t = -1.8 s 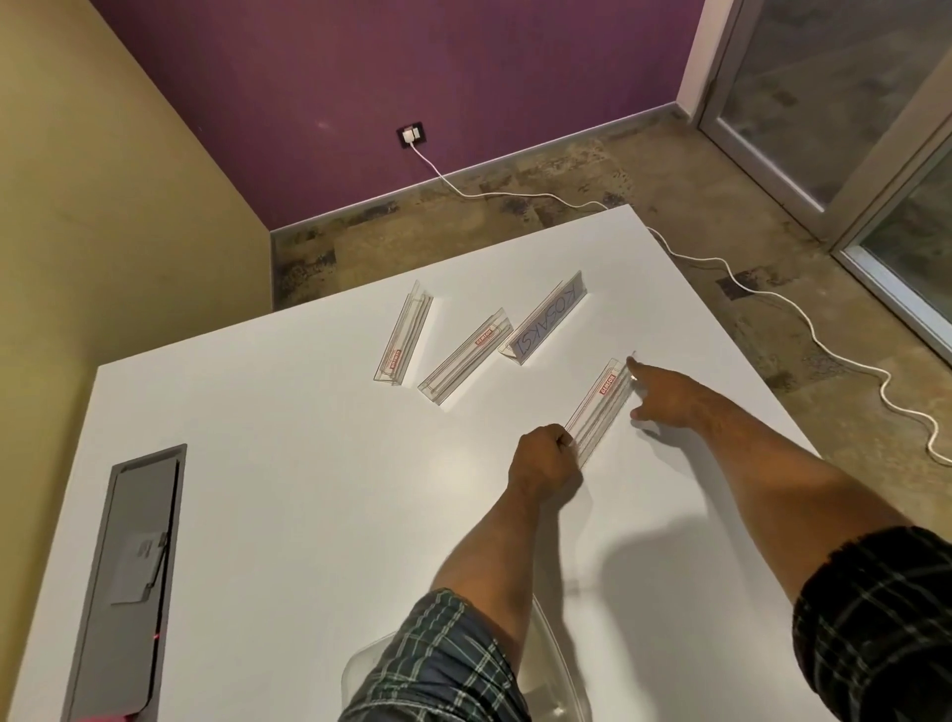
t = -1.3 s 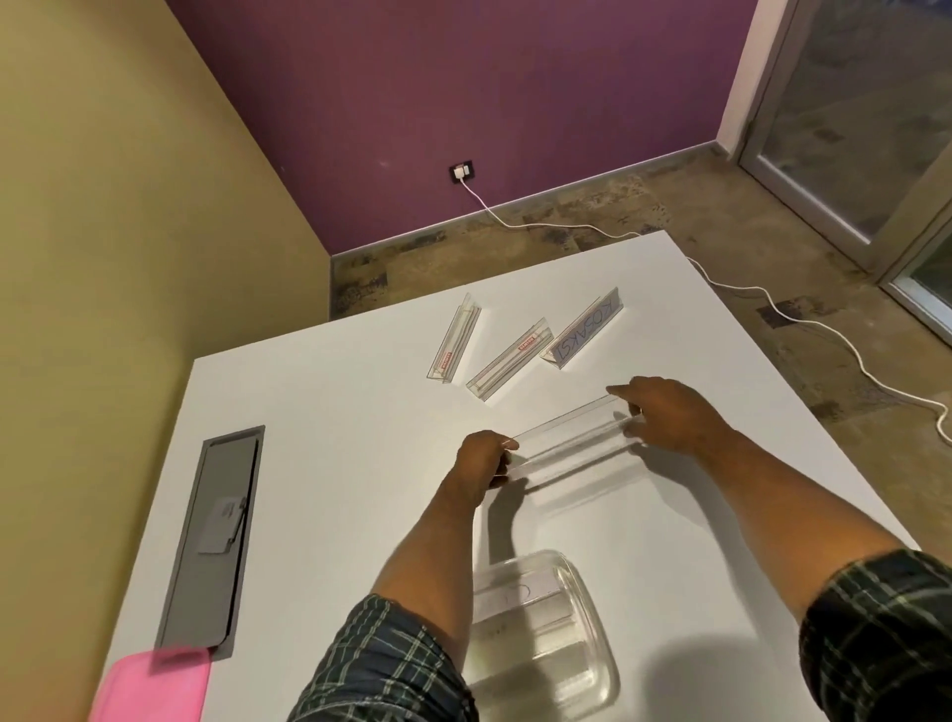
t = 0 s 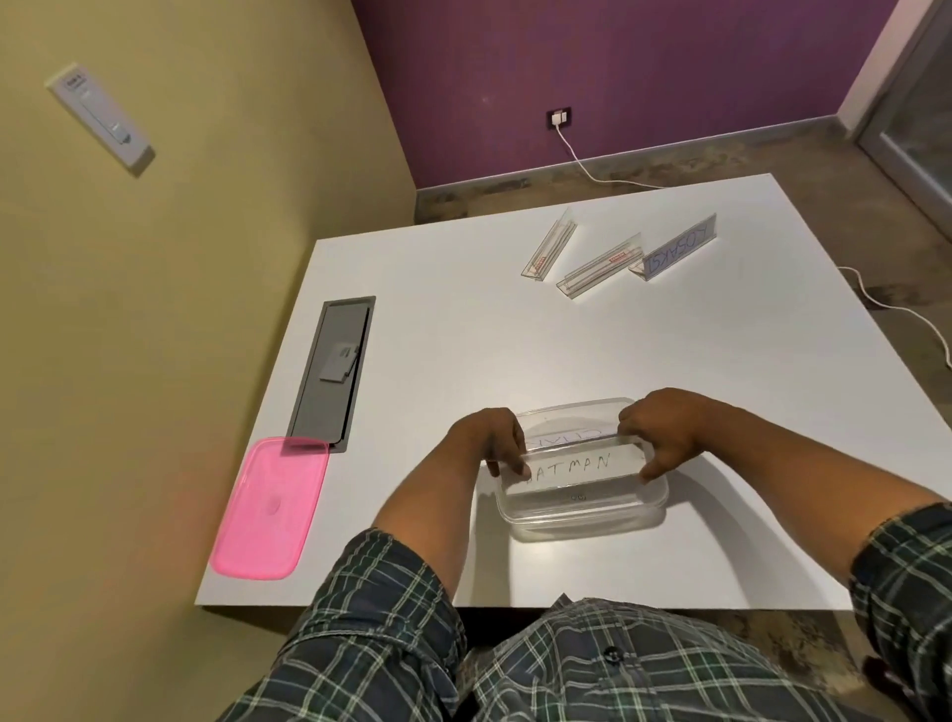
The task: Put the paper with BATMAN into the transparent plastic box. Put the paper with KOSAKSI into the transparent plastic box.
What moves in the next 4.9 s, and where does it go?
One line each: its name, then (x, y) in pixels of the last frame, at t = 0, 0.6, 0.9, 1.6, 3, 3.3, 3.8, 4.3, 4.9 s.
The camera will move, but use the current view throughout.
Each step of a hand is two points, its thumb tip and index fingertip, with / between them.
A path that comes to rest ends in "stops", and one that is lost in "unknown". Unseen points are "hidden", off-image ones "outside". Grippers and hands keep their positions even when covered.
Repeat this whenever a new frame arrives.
BATMAN paper in clear name holder: (574, 466) (579, 490) (579, 499) stops
KOSAKSI paper in clear name holder: (677, 247) (677, 247) (677, 247) (677, 247) (679, 244) (683, 244) (696, 263) (654, 297) (570, 364)
left hand: (525, 481)/(518, 465) (522, 495)/(520, 478) (528, 501)/(517, 480) (568, 413)/(542, 429) (646, 261)/(647, 263) (653, 264)/(657, 263) (638, 260)/(647, 254) (583, 290)/(597, 288) (507, 359)/(509, 361)
right hand: (643, 482)/(638, 449) (641, 497)/(637, 460) (642, 493)/(644, 469) (598, 420)/(600, 409) (687, 252)/(698, 226) (683, 257)/(689, 233) (717, 255)/(760, 244) (689, 306)/(719, 283) (619, 357)/(624, 333)

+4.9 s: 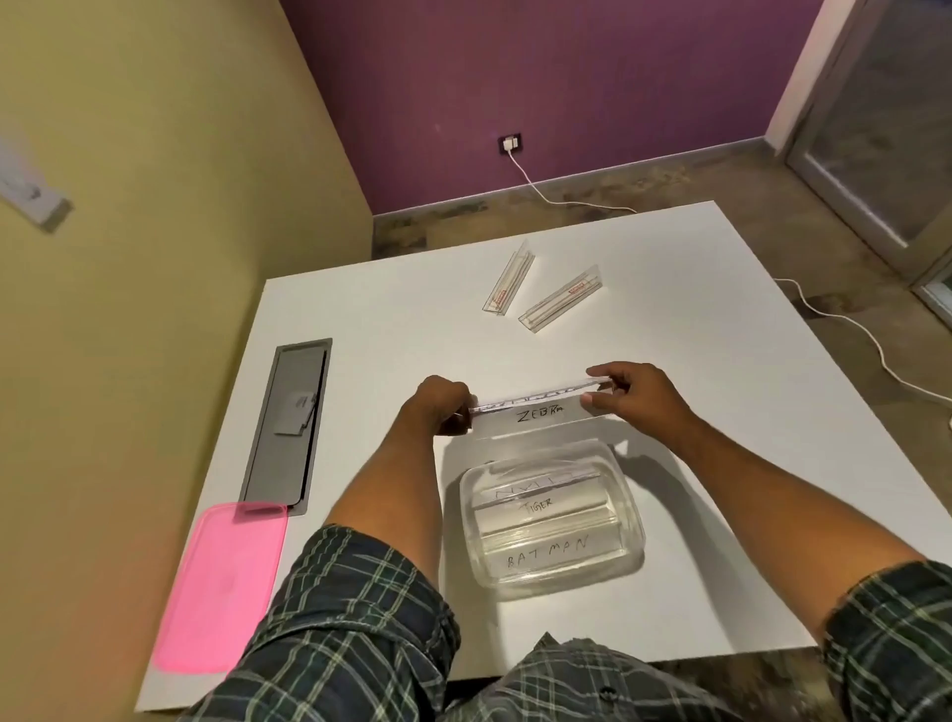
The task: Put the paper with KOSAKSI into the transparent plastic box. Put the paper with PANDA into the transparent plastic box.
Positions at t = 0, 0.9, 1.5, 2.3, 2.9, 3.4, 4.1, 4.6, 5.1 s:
KOSAKSI paper in clear name holder: (537, 408) (545, 478) (537, 493) (542, 496) stops
PANDA paper in clear name holder: (561, 299) (561, 299) (561, 299) (561, 299) (561, 299) (561, 299) (559, 296) (570, 314) (546, 353)
left hand: (473, 409)/(475, 409) (489, 492)/(488, 486) (485, 507)/(486, 494) (473, 490)/(481, 485) (552, 433)/(508, 443) (522, 344)/(513, 346) (541, 311)/(531, 303) (522, 320)/(531, 318) (491, 357)/(497, 354)
right hand: (586, 403)/(589, 377) (602, 490)/(590, 447) (593, 487)/(586, 468) (591, 475)/(585, 469) (571, 448)/(574, 441) (595, 329)/(600, 295) (579, 301)/(575, 270) (598, 324)/(614, 278) (599, 368)/(585, 317)

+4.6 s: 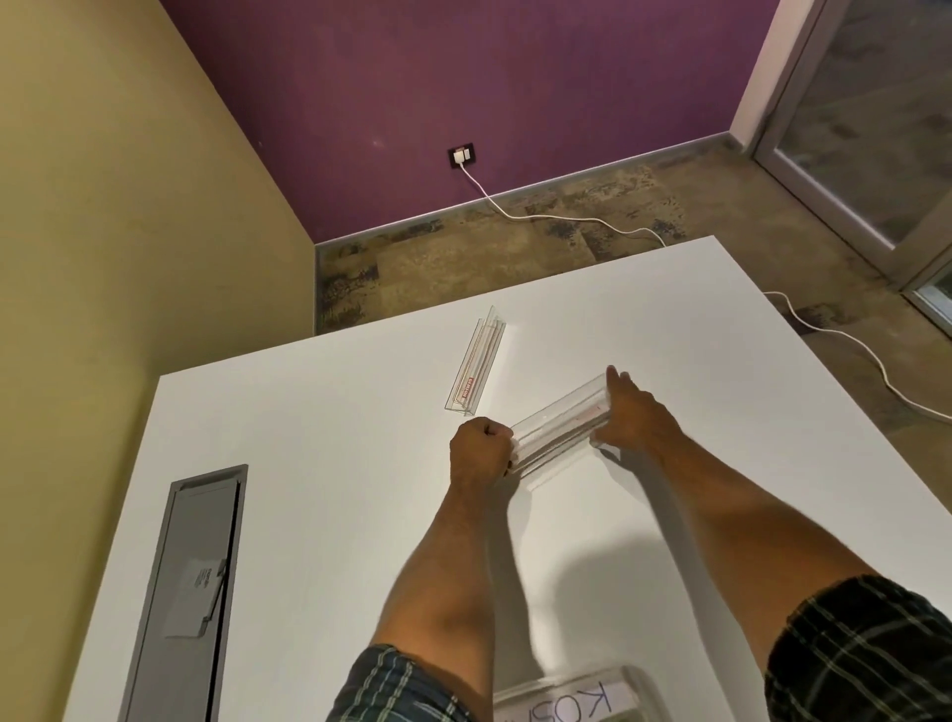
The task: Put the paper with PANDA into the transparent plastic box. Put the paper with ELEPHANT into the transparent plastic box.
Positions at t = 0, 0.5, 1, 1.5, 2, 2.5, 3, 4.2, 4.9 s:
PANDA paper in clear name holder: (559, 423) (538, 517) (551, 675) outside outside outside outside outside outside
left hand: (497, 448)/(510, 444) (459, 541)/(469, 536) (442, 699)/(457, 700) outside outside outside outside outside (466, 462)/(445, 440)
right hand: (599, 439)/(612, 369) (616, 537)/(588, 461) (626, 701)/(591, 604) outside outside outside outside outside (508, 430)/(504, 379)

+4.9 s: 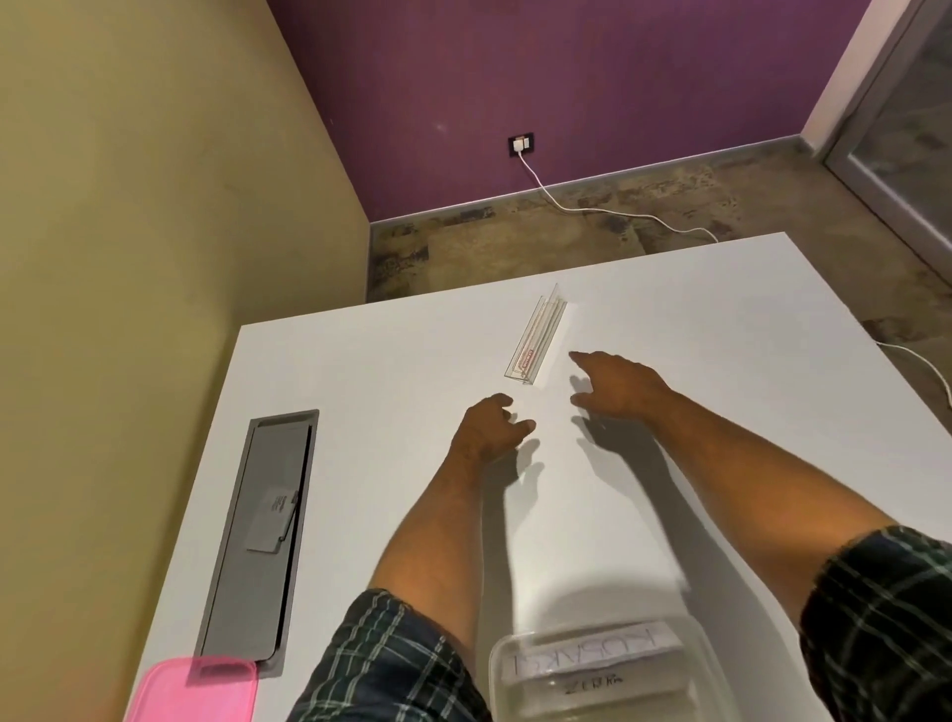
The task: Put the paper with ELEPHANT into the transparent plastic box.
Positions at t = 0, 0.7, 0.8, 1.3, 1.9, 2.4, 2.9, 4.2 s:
ELEPHANT paper in clear name holder: (535, 336) (540, 327) (538, 329) (553, 364) (583, 499) (603, 653) (611, 677) (602, 669)
left hand: (532, 420)/(510, 401) (528, 372)/(536, 371) (525, 370)/(531, 372) (493, 405)/(507, 399) (484, 513)/(506, 514) (502, 646)/(500, 660) (541, 718)/(520, 682) (527, 664)/(514, 652)
right hand: (573, 395)/(572, 348) (551, 384)/(539, 347) (556, 388)/(539, 351) (598, 397)/(626, 334) (660, 527)/(648, 464) (687, 695)/(664, 620) (683, 718)/(663, 636) (691, 685)/(680, 644)

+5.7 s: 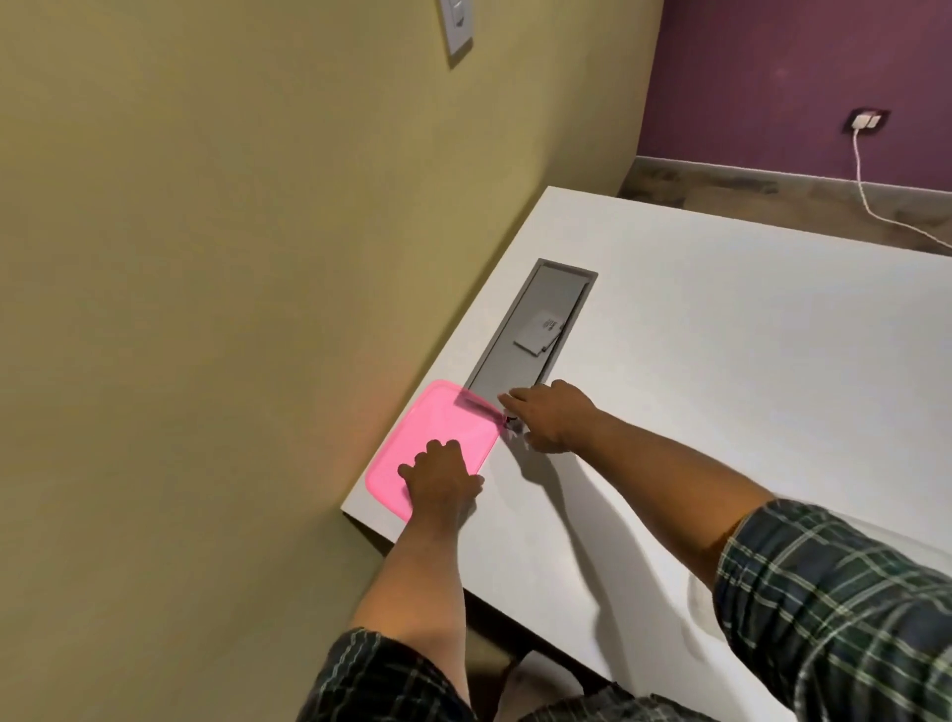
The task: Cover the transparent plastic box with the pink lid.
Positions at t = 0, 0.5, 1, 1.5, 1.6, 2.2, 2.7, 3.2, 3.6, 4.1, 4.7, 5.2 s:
pink plastic lid: (433, 444) (433, 452) (467, 419) (565, 414) (611, 430) (824, 578) (839, 589) (840, 591) (836, 589) (843, 593) (852, 600) (850, 601)
left hand: (477, 479)/(452, 461) (456, 499)/(451, 494) (445, 457)/(434, 449) (521, 373)/(500, 364) (555, 372)/(544, 370) (730, 488)/(727, 492) (752, 497)/(736, 503) (756, 489)/(733, 507) (743, 481)/(730, 501) (764, 574)/(727, 541) (751, 631)/(745, 604) (749, 628)/(742, 590)
right hand: (525, 430)/(504, 395) (501, 446)/(489, 435) (530, 414)/(525, 415) (649, 378)/(641, 375) (700, 387)/(691, 383) (929, 544)/(937, 548) (947, 553)/outside outside outside outside outside outside

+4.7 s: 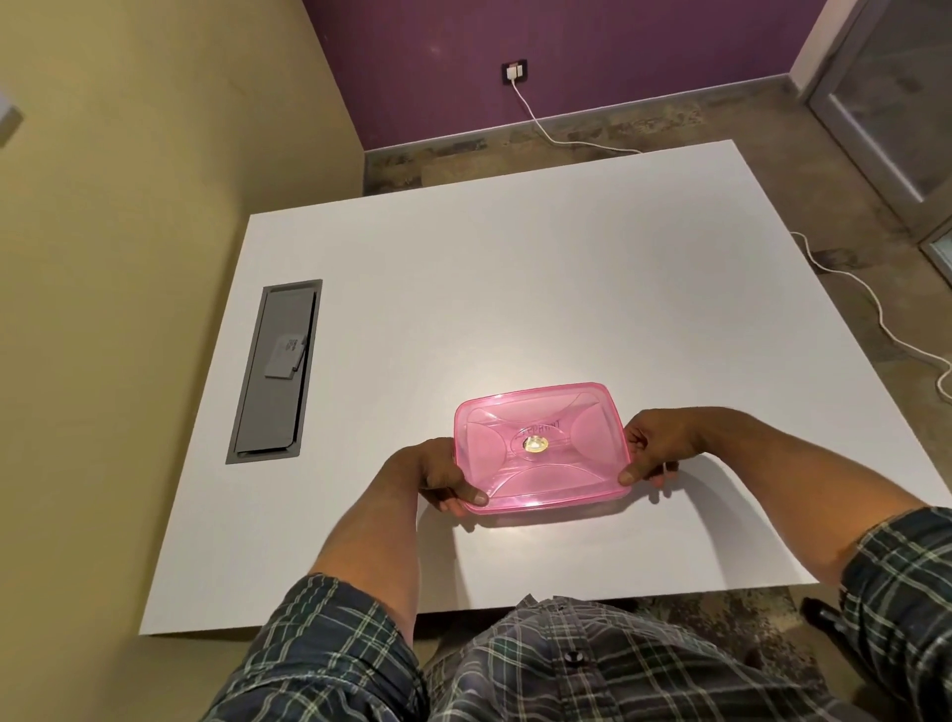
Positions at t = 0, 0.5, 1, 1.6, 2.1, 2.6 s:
left hand: (485, 509)/(482, 491) (486, 507)/(481, 482) (484, 514)/(483, 494) (481, 516)/(476, 493) (501, 493)/(486, 471) (502, 492)/(491, 467)
right hand: (628, 492)/(644, 473) (621, 504)/(631, 478) (614, 498)/(625, 497) (597, 423)/(628, 447) (599, 411)/(617, 427) (605, 422)/(620, 434)

